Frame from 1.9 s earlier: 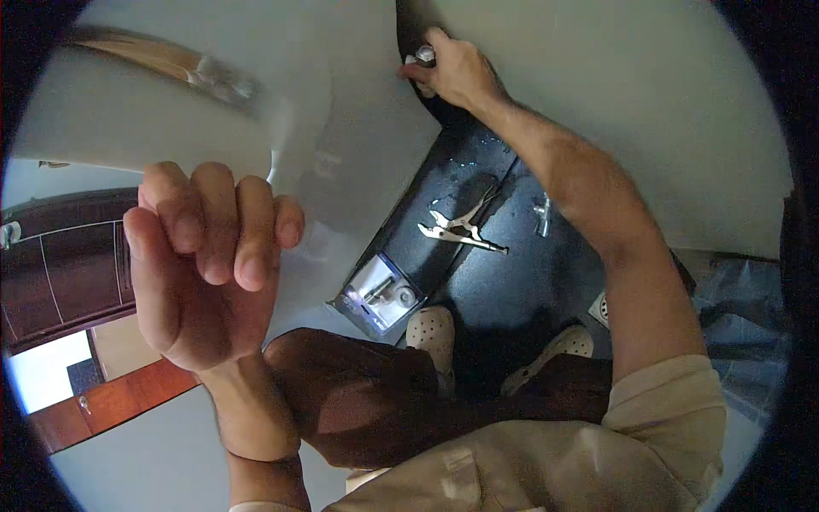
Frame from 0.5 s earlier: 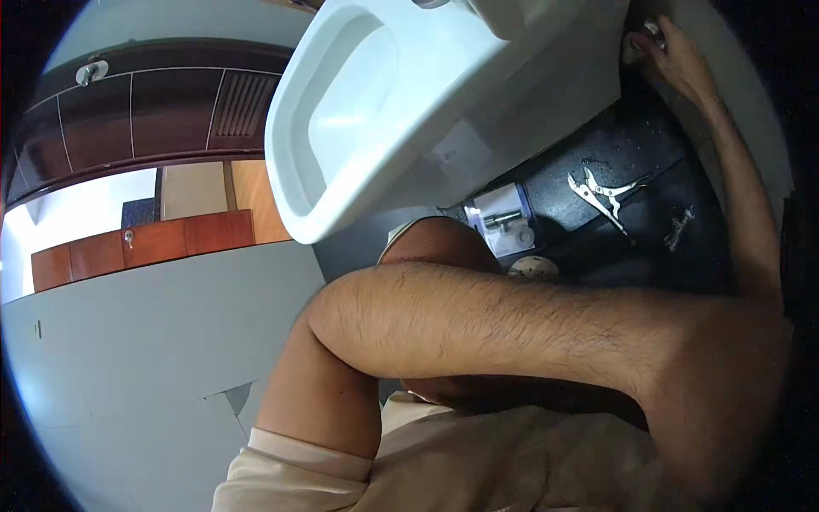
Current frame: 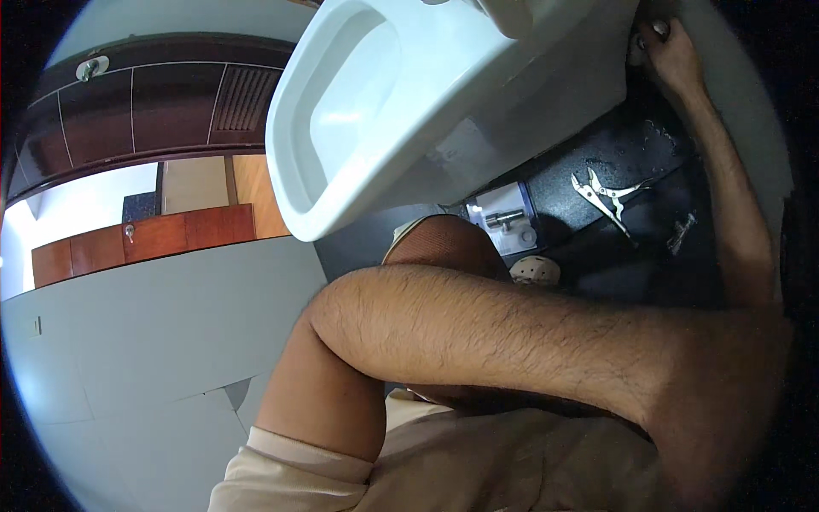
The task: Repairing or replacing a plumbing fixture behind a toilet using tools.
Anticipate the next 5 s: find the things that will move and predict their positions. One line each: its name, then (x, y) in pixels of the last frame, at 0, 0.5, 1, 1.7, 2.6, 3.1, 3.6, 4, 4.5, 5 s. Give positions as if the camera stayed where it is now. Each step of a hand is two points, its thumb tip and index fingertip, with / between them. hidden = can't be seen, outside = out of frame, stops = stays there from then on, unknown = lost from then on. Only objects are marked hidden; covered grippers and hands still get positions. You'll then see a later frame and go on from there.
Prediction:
left hand: (659, 250)/(684, 177) (683, 337)/(700, 301) (674, 423)/(681, 402) (667, 393)/(686, 364) (653, 367)/(673, 335) (653, 363)/(675, 327) (641, 350)/(662, 315) (641, 348)/(661, 313) (667, 245)/(678, 219) (657, 254)/(672, 225)
right hand: (642, 27)/(650, 17) (648, 44)/(655, 33) (646, 40)/(655, 28) (649, 39)/(650, 23) (657, 58)/(672, 68) (642, 62)/(651, 65) (637, 46)/(647, 32) (646, 46)/(661, 38) (643, 44)/(645, 24) (640, 46)/(643, 22)

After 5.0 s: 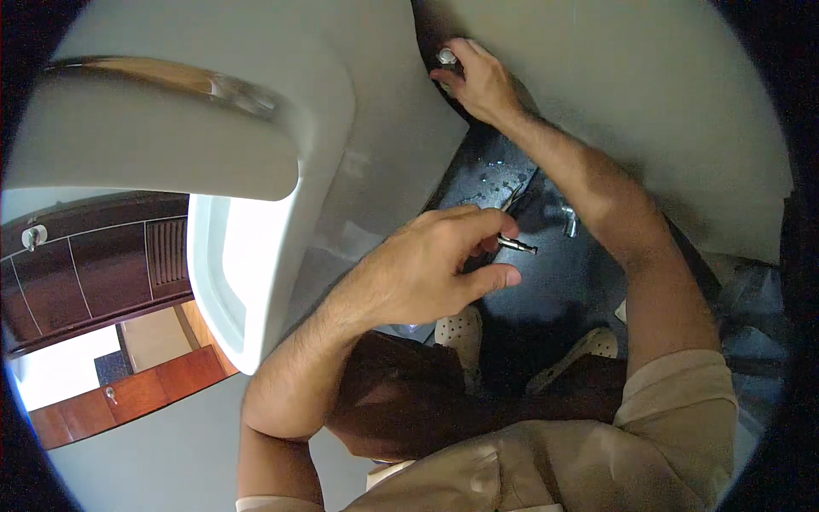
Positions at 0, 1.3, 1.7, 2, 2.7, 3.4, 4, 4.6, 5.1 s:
left hand: (504, 274)/(511, 239) (489, 283)/(489, 243) (479, 274)/(474, 239) (479, 267)/(474, 229) (481, 280)/(480, 237) (462, 67)/(447, 71) (460, 61)/(443, 63) (478, 278)/(471, 235) (471, 285)/(470, 224)
right hand: (448, 72)/(442, 47) (435, 73)/(446, 69) (434, 76)/(437, 54) (441, 65)/(451, 49) (446, 70)/(438, 50) (448, 71)/(430, 56) (456, 67)/(450, 55) (449, 70)/(460, 57) (442, 70)/(468, 80)

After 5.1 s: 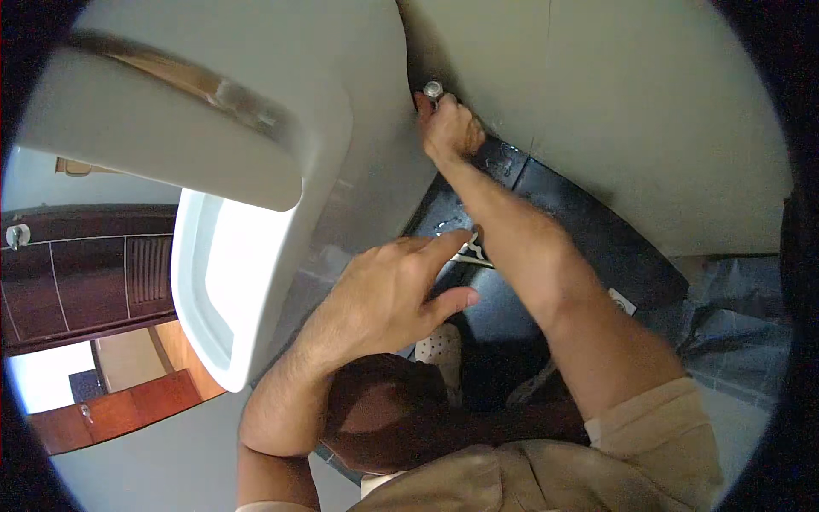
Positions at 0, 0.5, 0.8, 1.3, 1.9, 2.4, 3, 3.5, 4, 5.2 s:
silver locking pliers: (471, 252) (471, 252) (471, 252) (471, 252) (471, 252) (471, 252) (471, 252) (471, 252) (471, 252) (492, 219)
left hand: (457, 297)/(455, 243) (451, 183)/(426, 154) (459, 96)/(440, 116) (438, 98)/(417, 93) (426, 256)/(427, 226) (426, 246)/(422, 217) (437, 252)/(430, 224) (437, 234)/(430, 210) (458, 95)/(426, 103) (434, 196)/(421, 193)
right hand: (425, 104)/(449, 114) (449, 116)/(453, 118) (457, 122)/(455, 130) (421, 132)/(424, 124) (427, 115)/(426, 95) (423, 108)/(425, 92) (424, 103)/(440, 98) (425, 98)/(430, 85) (485, 216)/(488, 202) (493, 226)/(486, 220)

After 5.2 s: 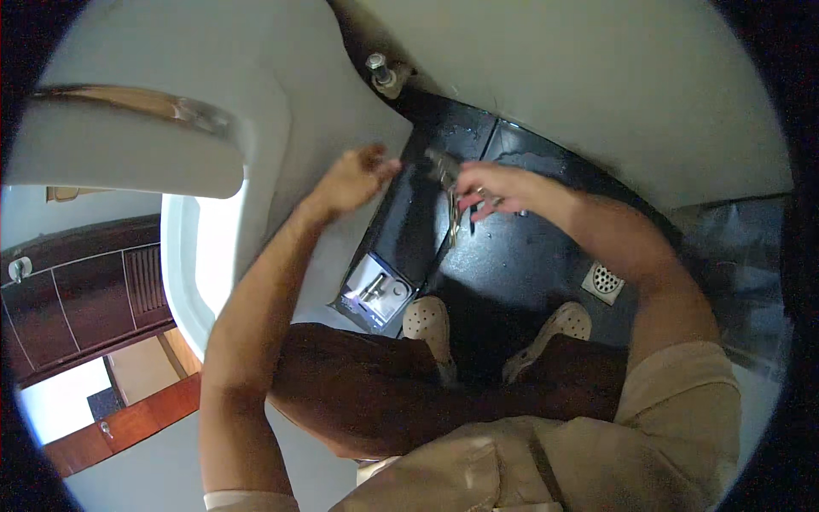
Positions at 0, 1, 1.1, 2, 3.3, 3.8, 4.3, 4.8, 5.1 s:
silver locking pliers: (453, 183) (402, 104) (401, 104) (411, 104) (389, 110) (398, 114) (453, 128) (450, 211) (443, 218)
left hand: (392, 166)/(383, 165) (419, 131)/(427, 146) (427, 135)/(422, 147) (401, 274)/(377, 189) (401, 244)/(390, 168) (390, 246)/(378, 176) (387, 135)/(356, 100) (382, 74)/(373, 78) (371, 78)/(369, 78)
right hand: (460, 191)/(454, 185) (401, 100)/(394, 120) (400, 99)/(394, 122) (416, 101)/(410, 124) (385, 110)/(371, 123) (391, 116)/(384, 132) (439, 145)/(436, 160) (466, 221)/(471, 223) (454, 225)/(456, 213)

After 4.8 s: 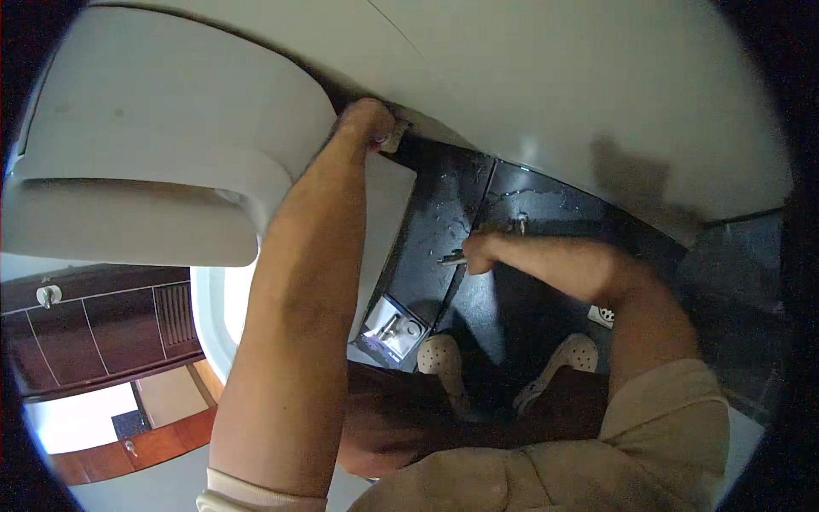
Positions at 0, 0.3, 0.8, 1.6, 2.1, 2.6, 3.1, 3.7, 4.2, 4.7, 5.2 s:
chrome angle valve: (379, 136) (379, 136) (378, 138) (376, 126) hidden hidden hidden (375, 157) (385, 145) (380, 145) (379, 135)
silver locking pliers: (458, 257) (450, 266) (452, 277) stops
left hand: (382, 138)/(375, 143) (374, 142)/(372, 141) (367, 167)/(362, 147) (377, 184)/(372, 172) (408, 123)/(397, 131) (382, 132)/(370, 141) (387, 136)/(378, 140) (372, 160)/(391, 152) (387, 150)/(393, 145) stops
right hand: (476, 265)/(481, 265) (463, 270)/(465, 258) (384, 149)/(389, 111) (381, 137)/(392, 126) (396, 144)/(411, 143) (390, 154)/(402, 161) (380, 163)/(394, 171) (395, 141)/(375, 137) (399, 137)/(385, 133) (395, 139)/(389, 131) (388, 146)/(382, 126)

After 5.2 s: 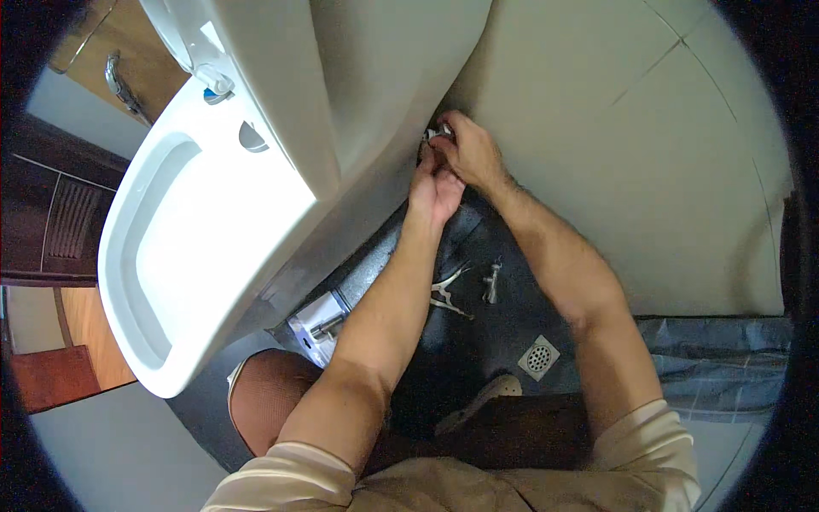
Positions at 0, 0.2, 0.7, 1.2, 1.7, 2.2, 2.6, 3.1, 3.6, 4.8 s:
left hand: (429, 151)/(435, 146) (431, 150)/(439, 144) (425, 144)/(442, 140) (430, 136)/(443, 130) (429, 137)/(440, 133) (430, 137)/(437, 132) (422, 128)/(429, 123) (429, 132)/(438, 129) (417, 124)/(427, 123) (444, 130)/(426, 139)
right hand: (439, 146)/(443, 126) (437, 143)/(444, 125) (434, 137)/(448, 128) (443, 138)/(448, 128) (440, 136)/(446, 130) (443, 137)/(451, 124) (464, 139)/(471, 126) (458, 140)/(462, 126) (450, 142)/(453, 112) (435, 151)/(424, 135)

